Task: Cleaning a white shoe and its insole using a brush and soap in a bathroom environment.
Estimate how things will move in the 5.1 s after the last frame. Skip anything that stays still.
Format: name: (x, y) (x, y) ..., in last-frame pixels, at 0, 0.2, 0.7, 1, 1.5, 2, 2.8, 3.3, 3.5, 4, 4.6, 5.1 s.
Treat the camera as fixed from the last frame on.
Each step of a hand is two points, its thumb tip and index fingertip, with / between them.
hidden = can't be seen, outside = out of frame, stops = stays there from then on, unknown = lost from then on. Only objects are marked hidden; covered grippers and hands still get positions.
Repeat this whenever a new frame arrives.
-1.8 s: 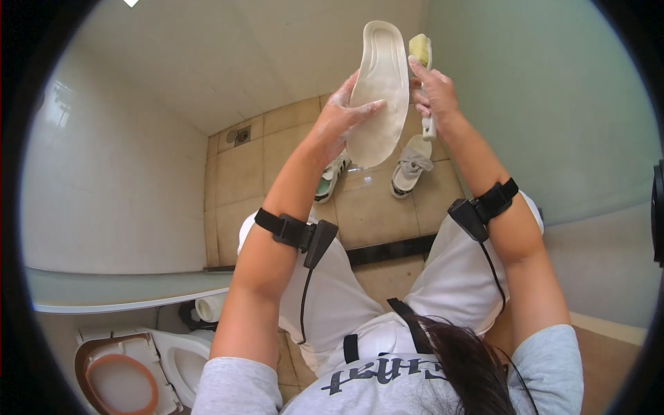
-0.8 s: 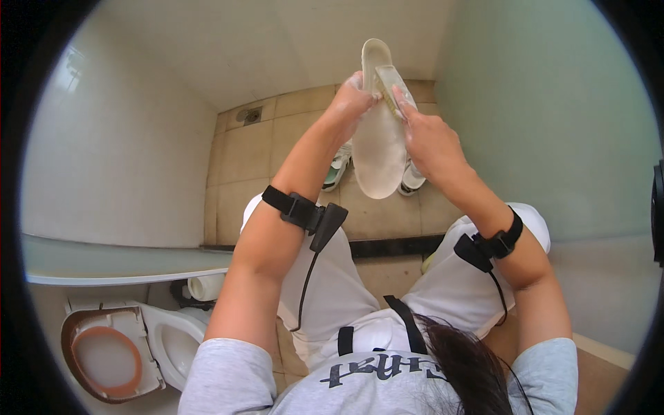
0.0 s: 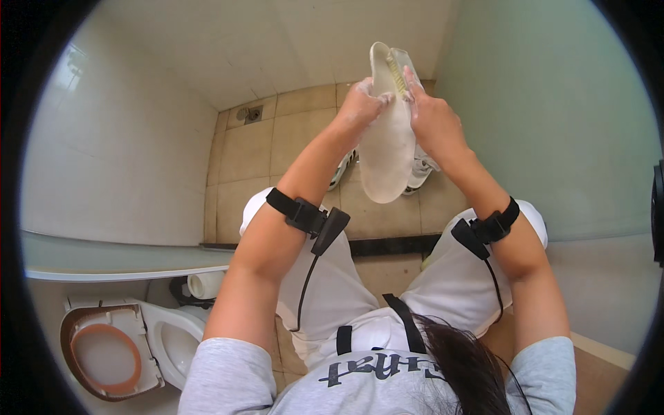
white shoe insole: (387, 122) (359, 109) (374, 118) (374, 121) (364, 119) (369, 118) (372, 122) (371, 117) (387, 124) (378, 114) (376, 106) (382, 117)
scrub brush with yellow bristles: (406, 81) (386, 109) (395, 90) (398, 104) (387, 121) (393, 106) (389, 111) (384, 115) (397, 95) (388, 107) (385, 104) (392, 88)
left hand: (391, 93)/(387, 85) (364, 78)/(360, 72) (381, 91)/(377, 83) (385, 95)/(381, 87) (371, 90)/(367, 79) (378, 94)/(375, 82) (382, 100)/(381, 85) (378, 103)/(378, 80) (395, 120)/(398, 89) (388, 109)/(388, 79) (383, 103)/(385, 77) (390, 109)/(394, 86)
right hand: (412, 106)/(408, 72) (403, 134)/(396, 98) (409, 119)/(402, 87) (411, 130)/(406, 95) (403, 149)/(396, 111) (409, 136)/(403, 99) (405, 137)/(400, 103) (402, 138)/(394, 107) (412, 121)/(407, 90) (406, 133)/(402, 101) (403, 132)/(399, 99) (406, 120)/(404, 88)

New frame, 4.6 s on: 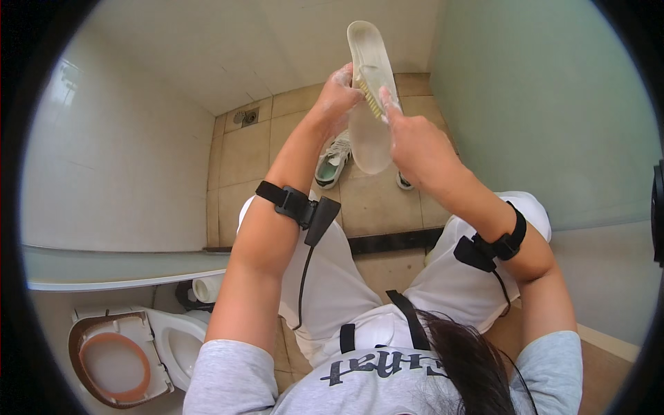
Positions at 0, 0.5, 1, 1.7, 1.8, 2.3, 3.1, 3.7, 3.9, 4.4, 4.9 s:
white shoe insole: (370, 99) (377, 109) (394, 117) (384, 112) (377, 106) (390, 109) (404, 117) (398, 40) (347, 55) (322, 50) (347, 52)
scrub brush with yellow bristles: (378, 95) (385, 79) (400, 62) (383, 70) (375, 83) (387, 66) (471, 60) (440, 91) (401, 81) (362, 95) (367, 82)
left hand: (377, 95)/(377, 69) (384, 100)/(387, 77) (405, 113)/(408, 86) (396, 106)/(396, 84) (388, 101)/(387, 79) (396, 103)/(398, 87) (409, 125)/(411, 106) (386, 69)/(389, 71) (364, 54)/(376, 47) (308, 48)/(352, 48) (324, 56)/(373, 55)
right hand: (398, 123)/(393, 89) (401, 110)/(397, 78) (413, 86)/(411, 57) (403, 105)/(400, 68) (398, 120)/(394, 80) (400, 94)/(398, 64) (450, 52)/(471, 50) (431, 66)/(425, 65) (389, 85)/(385, 81) (386, 120)/(376, 86) (367, 99)/(362, 65)

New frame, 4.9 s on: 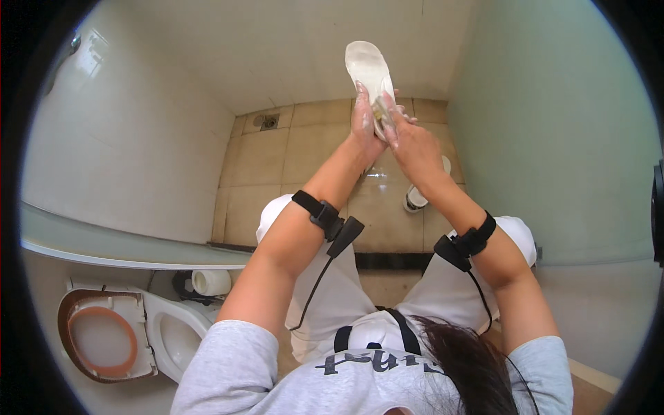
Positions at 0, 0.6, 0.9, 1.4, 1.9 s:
white shoe insole: (372, 85) (371, 83) (363, 96) (356, 80) (367, 85)
scrub brush with yellow bristles: (387, 116) (391, 113) (376, 136) (385, 109) (392, 108)
left hand: (352, 86)/(395, 91) (361, 90)/(397, 97) (349, 87)/(379, 93) (366, 89)/(375, 95) (377, 96)/(383, 102)
right hand: (385, 132)/(385, 101) (390, 125)/(392, 93) (376, 150)/(378, 116) (392, 126)/(385, 92) (395, 121)/(390, 89)

